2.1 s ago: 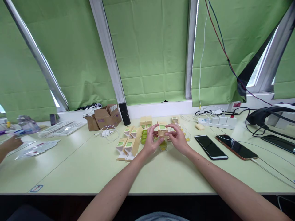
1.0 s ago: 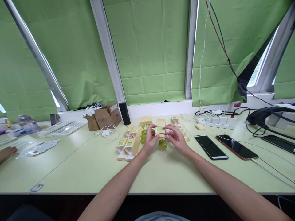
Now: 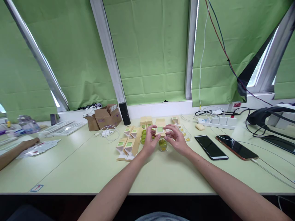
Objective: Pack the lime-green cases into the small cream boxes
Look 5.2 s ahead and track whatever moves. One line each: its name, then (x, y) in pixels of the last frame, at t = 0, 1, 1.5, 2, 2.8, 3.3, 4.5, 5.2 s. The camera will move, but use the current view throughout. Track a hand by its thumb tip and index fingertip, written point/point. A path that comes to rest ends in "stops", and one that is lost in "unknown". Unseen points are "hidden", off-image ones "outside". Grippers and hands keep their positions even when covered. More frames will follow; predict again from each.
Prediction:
small cream cardboard box: (160, 128) (160, 128) (160, 128) (161, 128) (160, 127) (159, 126) (154, 127) (154, 131)
left hand: (161, 134)/(156, 128) (163, 135)/(157, 128) (163, 134)/(157, 128) (162, 134)/(157, 128) (161, 133)/(158, 129) (162, 135)/(158, 127) (158, 130)/(153, 128) (153, 136)/(151, 129)
right hand: (164, 137)/(164, 129) (165, 134)/(164, 129) (165, 134)/(164, 129) (165, 134)/(164, 130) (165, 134)/(164, 131) (164, 136)/(162, 129) (164, 142)/(157, 131) (165, 146)/(164, 143)

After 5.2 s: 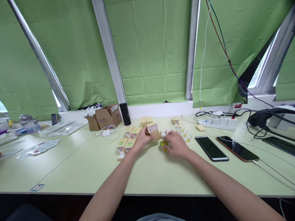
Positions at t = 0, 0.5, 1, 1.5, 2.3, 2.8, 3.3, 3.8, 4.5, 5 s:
small cream cardboard box: (154, 131) (156, 142) (157, 143) (157, 143) (157, 144) (160, 145) (161, 146) stops
lime-green case: (164, 145) (165, 145) (165, 144) (165, 145) (165, 145) (171, 130) (164, 131) (162, 134) (162, 138) (161, 140)
left hand: (153, 137)/(152, 130) (154, 147)/(154, 139) (152, 139)/(153, 137) (154, 134)/(155, 132) (149, 141)/(154, 133) (152, 142)/(156, 133) stops
right hand: (166, 146)/(164, 144) (168, 148)/(166, 142) (168, 148)/(167, 143) (167, 148)/(166, 143) (167, 148)/(166, 143) (170, 133)/(171, 129) (165, 135)/(164, 129) (164, 137)/(162, 132) (163, 142)/(162, 137) (163, 144)/(162, 139)

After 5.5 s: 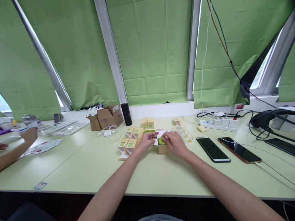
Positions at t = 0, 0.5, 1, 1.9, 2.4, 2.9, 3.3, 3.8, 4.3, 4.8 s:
left hand: (155, 143)/(160, 134) (156, 143)/(160, 134) (156, 143)/(160, 134) (155, 142)/(160, 134) (155, 142)/(159, 135) (156, 142)/(159, 135) (158, 140)/(159, 135) (161, 140)/(159, 135) stops
right hand: (164, 138)/(163, 140) (163, 139)/(163, 141) (163, 140)/(161, 142) (170, 138)/(166, 135) (173, 139)/(167, 133) stops

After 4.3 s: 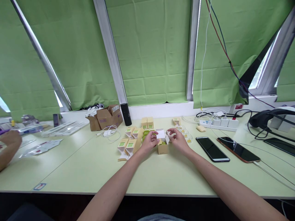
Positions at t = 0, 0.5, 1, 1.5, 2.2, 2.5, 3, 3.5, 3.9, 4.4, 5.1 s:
right hand: (171, 138)/(168, 132) (171, 138)/(167, 132) (168, 137)/(167, 132) (166, 137)/(166, 133) (164, 139)/(165, 134) (163, 139)/(164, 134) (163, 139)/(164, 135) (163, 139)/(164, 135) (163, 139)/(164, 135) (165, 139)/(164, 135) (166, 140)/(167, 139)

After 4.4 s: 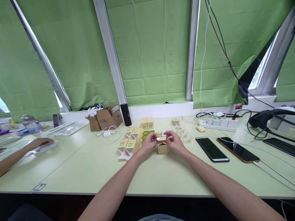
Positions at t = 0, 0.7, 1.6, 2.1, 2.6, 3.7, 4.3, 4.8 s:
left hand: (162, 142)/(157, 139) (158, 140)/(157, 138) (158, 144)/(159, 144) (157, 145)/(157, 145) (157, 146)/(157, 146) (156, 147)/(156, 147) (156, 148)/(156, 148) (155, 140)/(158, 139)
right hand: (164, 139)/(164, 135) (166, 140)/(166, 139) (167, 143)/(167, 143) (168, 144)/(167, 144) (168, 145)/(168, 145) (169, 146)/(169, 147) (169, 147)/(169, 147) (170, 147)/(167, 145)

